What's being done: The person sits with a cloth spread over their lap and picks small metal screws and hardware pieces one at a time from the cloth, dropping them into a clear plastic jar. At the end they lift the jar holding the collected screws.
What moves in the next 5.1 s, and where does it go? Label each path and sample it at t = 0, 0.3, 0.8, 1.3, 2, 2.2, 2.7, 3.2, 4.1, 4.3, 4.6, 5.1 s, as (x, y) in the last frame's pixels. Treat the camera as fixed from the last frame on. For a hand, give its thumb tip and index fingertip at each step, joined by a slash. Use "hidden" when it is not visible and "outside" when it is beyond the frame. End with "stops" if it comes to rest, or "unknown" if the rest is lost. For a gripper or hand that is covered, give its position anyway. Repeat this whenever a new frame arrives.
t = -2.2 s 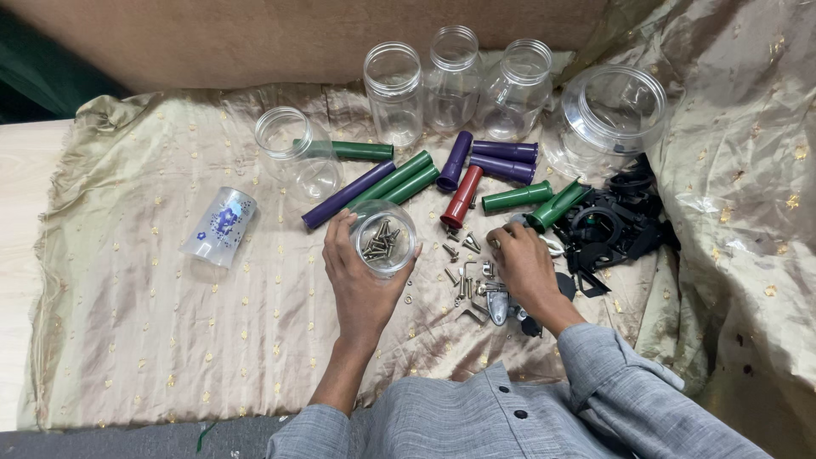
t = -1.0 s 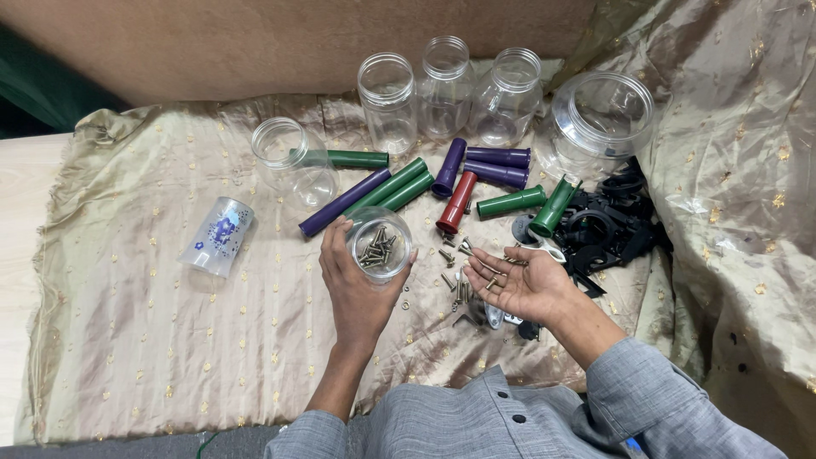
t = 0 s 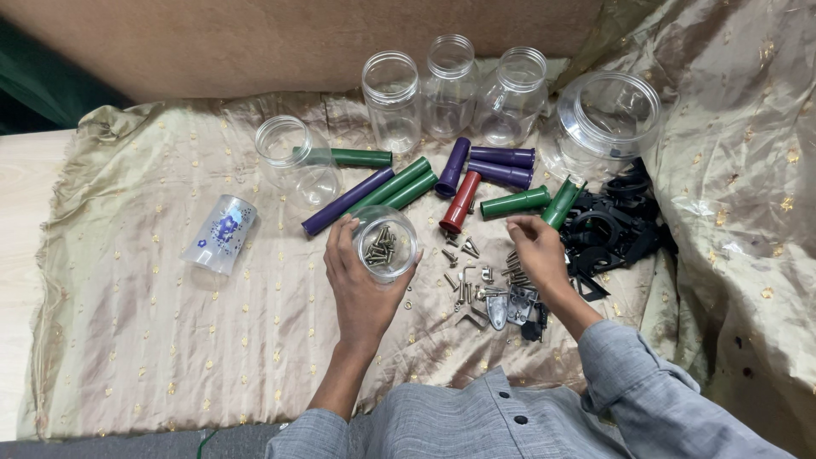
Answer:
metal screw: hidden hidden (471, 257) (502, 280) (429, 254) (413, 254) hidden hidden hidden hidden hidden hidden
metal screw: hidden hidden hidden hidden hidden hidden hidden (473, 261) (484, 271) (460, 258) (439, 259) hidden
right hand: (509, 227)/(506, 222) (479, 258)/(484, 234) (479, 261)/(483, 254) (511, 260)/(483, 264) (481, 213)/(421, 248) (477, 211)/(415, 246) (510, 235)/(507, 234) (472, 267)/(475, 254) (503, 245)/(470, 247) (490, 219)/(437, 235) (471, 209)/(412, 252) (478, 219)/(430, 245)

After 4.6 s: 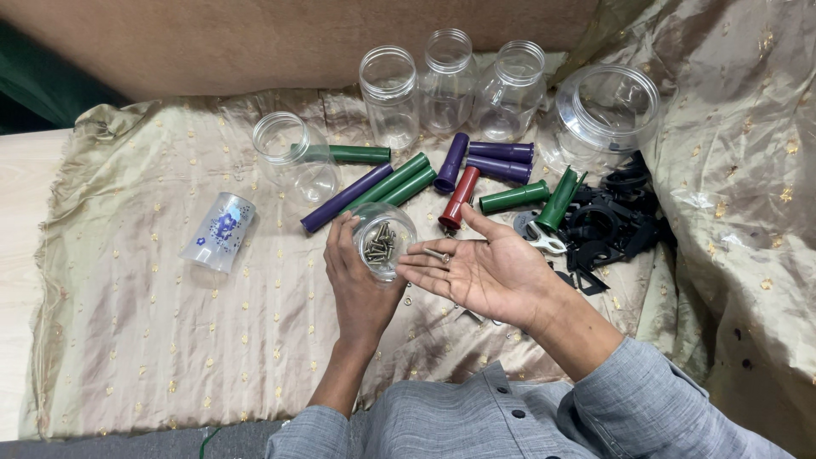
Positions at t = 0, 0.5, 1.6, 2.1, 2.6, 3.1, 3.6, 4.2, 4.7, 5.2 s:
right hand: (468, 204)/(409, 248) (475, 214)/(428, 241) (503, 260)/(495, 248) (503, 265)/(495, 240) (503, 231)/(474, 224) (463, 198)/(419, 229) (471, 259)/(474, 235) (478, 284)/(477, 268) (488, 274)/(491, 270) (502, 227)/(497, 226)

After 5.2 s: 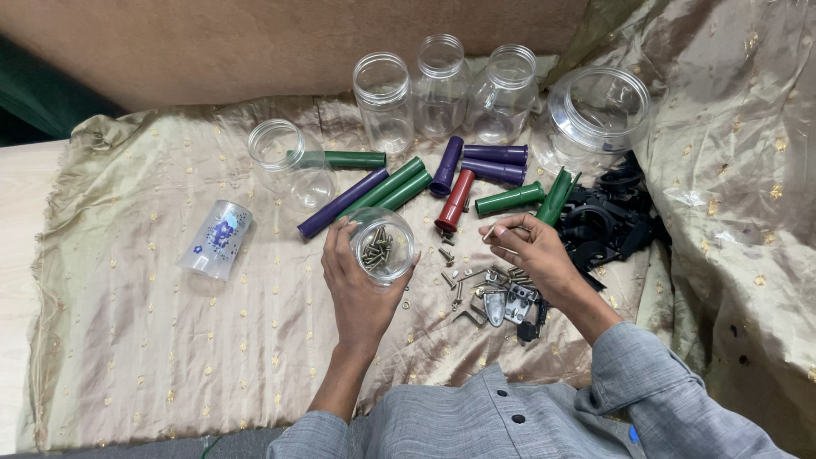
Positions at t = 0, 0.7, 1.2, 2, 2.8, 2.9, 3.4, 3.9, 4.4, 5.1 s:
metal screw: (488, 233) (425, 250) hidden hidden hidden hidden hidden hidden hidden hidden
metal screw: hidden hidden hidden hidden (504, 276) (491, 272) (408, 249) hidden hidden hidden
right hand: (499, 228)/(495, 227) (454, 211)/(407, 237) (472, 222)/(437, 236) (487, 275)/(483, 270) (512, 253)/(492, 252) (504, 250)/(477, 251) (469, 194)/(401, 238) (514, 188)/(469, 194) (502, 298)/(508, 258) (501, 253)/(508, 249)

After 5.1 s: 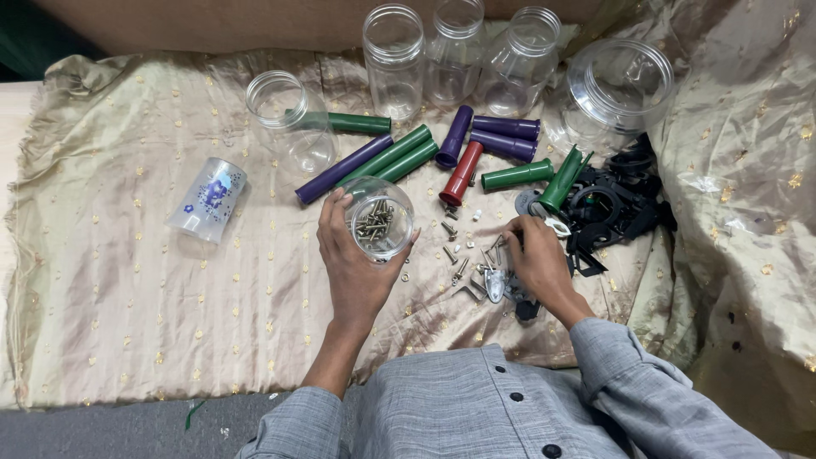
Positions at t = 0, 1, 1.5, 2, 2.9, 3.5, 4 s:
metal screw: hidden (482, 235) (472, 242) (463, 235) hidden hidden hidden
right hand: (505, 233)/(512, 229) (498, 227)/(488, 225) (483, 237)/(469, 228) (483, 183)/(416, 217) (455, 253)/(459, 245) (461, 254)/(466, 245) (491, 234)/(480, 230)

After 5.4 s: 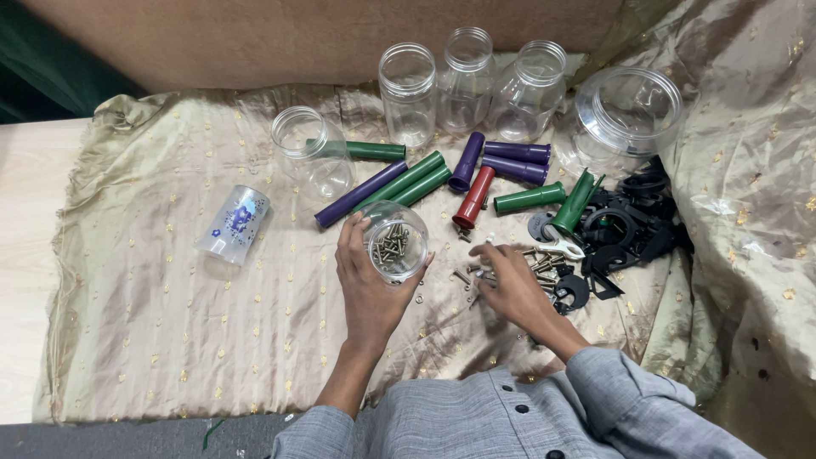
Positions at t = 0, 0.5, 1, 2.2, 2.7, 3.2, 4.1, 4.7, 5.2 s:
red plastic tube: (473, 198) (473, 198) (473, 198) (473, 198) (452, 182) (460, 219) stops
short green plastic tube: (529, 199) (529, 199) (529, 199) (529, 199) (529, 199) (559, 193) (547, 194) stops
metal screw: hidden (490, 259) (493, 286) hidden hidden hidden hidden hidden hidden
small white plastic piece: (490, 237) (490, 237) (490, 237) hidden hidden hidden (500, 245) (447, 256) (405, 242)
right hand: (478, 280)/(475, 254) (488, 266)/(490, 254) (508, 267)/(483, 258) (510, 217)/(498, 216) (469, 242)/(477, 212) (474, 234)/(497, 196) (500, 252)/(503, 244) (476, 217)/(432, 238) (476, 241)/(487, 227)

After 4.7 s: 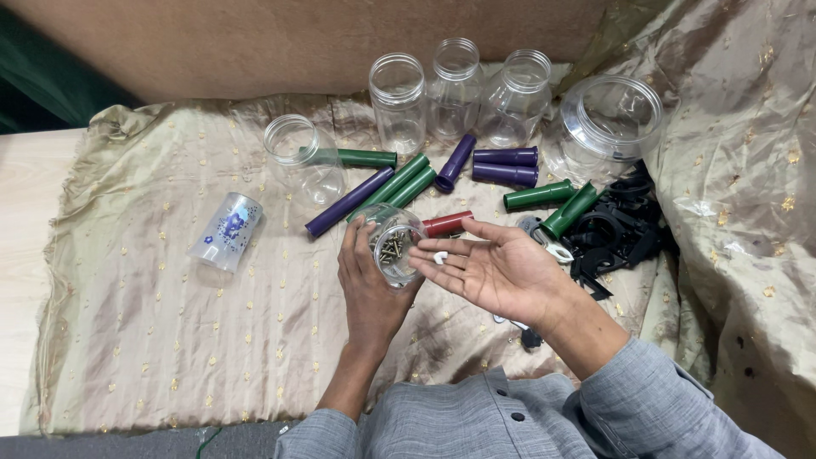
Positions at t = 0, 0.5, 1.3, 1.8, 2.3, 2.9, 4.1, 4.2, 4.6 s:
small white plastic piece: (440, 258) (399, 245) (400, 247) (401, 247) (404, 245) hidden hidden hidden hidden
short metal bolt: hidden hidden (492, 259) (463, 282) (453, 277) hidden hidden hidden hidden
left hand: (427, 270)/(370, 223) (430, 266)/(364, 223) (432, 269)/(368, 224) (428, 271)/(371, 225) (424, 273)/(372, 225) (427, 282)/(387, 227) (436, 277)/(381, 226) stops
right hand: (468, 219)/(425, 241) (470, 243)/(480, 230) (507, 240)/(498, 243) (486, 233)/(428, 257) (490, 219)/(425, 255) (487, 237)/(443, 264) (495, 275)/(495, 248) (481, 271)/(483, 240) (487, 284)/(480, 270)

